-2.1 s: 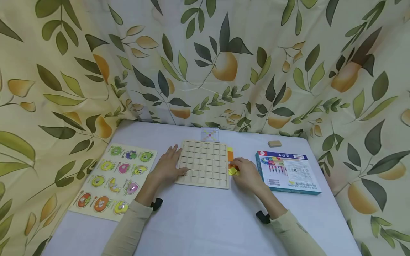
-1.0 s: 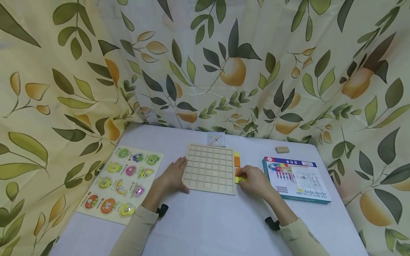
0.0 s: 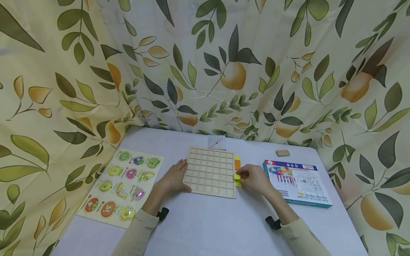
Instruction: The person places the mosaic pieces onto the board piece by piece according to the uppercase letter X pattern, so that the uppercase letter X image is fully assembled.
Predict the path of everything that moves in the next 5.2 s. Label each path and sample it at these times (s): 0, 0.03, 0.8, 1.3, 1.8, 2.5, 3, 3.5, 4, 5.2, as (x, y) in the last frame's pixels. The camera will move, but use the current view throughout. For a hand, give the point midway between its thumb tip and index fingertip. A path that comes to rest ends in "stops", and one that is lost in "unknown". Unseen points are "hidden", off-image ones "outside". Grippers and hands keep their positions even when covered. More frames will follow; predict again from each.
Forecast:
yellow square mosaic tile: (237, 176) (236, 176) (219, 162) (210, 156) (203, 155) (198, 155) stops
right hand: (245, 177) (244, 177) (227, 161) (218, 156) (211, 155) (207, 154) (207, 154) (213, 155) (229, 160) (254, 181)

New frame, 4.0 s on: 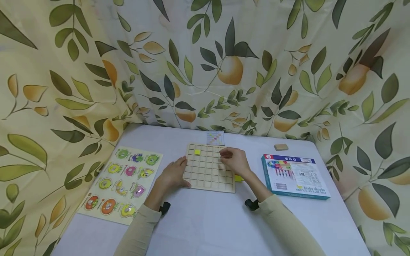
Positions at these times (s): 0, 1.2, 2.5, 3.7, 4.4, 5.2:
yellow square mosaic tile: (243, 178) (243, 178) (244, 174) (214, 159) (204, 158) (203, 158)
right hand: (227, 156) (252, 175) (251, 172) (223, 157) (213, 156) (214, 156)

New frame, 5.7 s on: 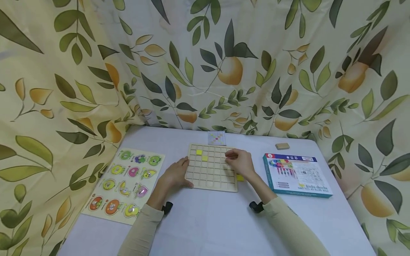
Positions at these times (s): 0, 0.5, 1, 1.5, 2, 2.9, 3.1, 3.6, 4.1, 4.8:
red square mosaic tile: (247, 170) (247, 170) (247, 169) (248, 164) (238, 160) (216, 163) (213, 164) stops
right hand: (233, 157) (250, 162) (255, 168) (256, 163) (246, 159) (224, 161) (222, 162) (219, 163) (224, 162) (243, 170)

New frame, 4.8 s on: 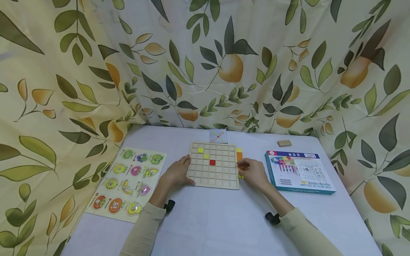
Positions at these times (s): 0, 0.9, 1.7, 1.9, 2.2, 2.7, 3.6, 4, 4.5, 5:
yellow square mosaic tile: (241, 176) (242, 173) (229, 168) (224, 169) (221, 169) stops
right hand: (245, 168) (249, 173) (236, 168) (231, 168) (227, 169) (226, 169) (240, 152) (246, 148) stops

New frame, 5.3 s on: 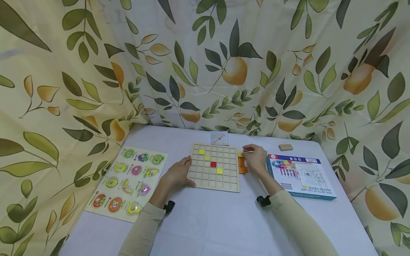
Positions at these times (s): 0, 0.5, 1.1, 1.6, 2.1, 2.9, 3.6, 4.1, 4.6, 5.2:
yellow square mosaic tile: (241, 154) (233, 167) (229, 177) stops
orange square mosaic tile: (242, 171) hidden hidden hidden hidden (242, 170) (241, 166) (233, 159) (229, 155) (227, 155)
right hand: (250, 150) (243, 161) (238, 173) (235, 176) (237, 174) (251, 169) (249, 166) (241, 158) (237, 154) (235, 154)

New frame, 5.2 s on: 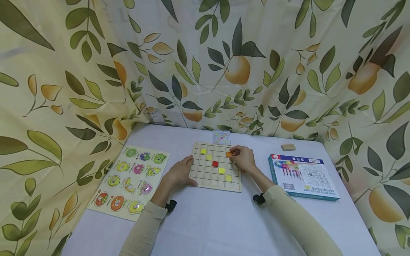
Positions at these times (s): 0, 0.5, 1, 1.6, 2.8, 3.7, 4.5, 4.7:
orange square mosaic tile: (247, 170) (247, 170) (247, 170) (247, 170) (247, 169) (235, 161) (224, 159) (223, 159)
right hand: (237, 154) (237, 155) (243, 153) (252, 162) (256, 165) (243, 156) (233, 155) (232, 155)

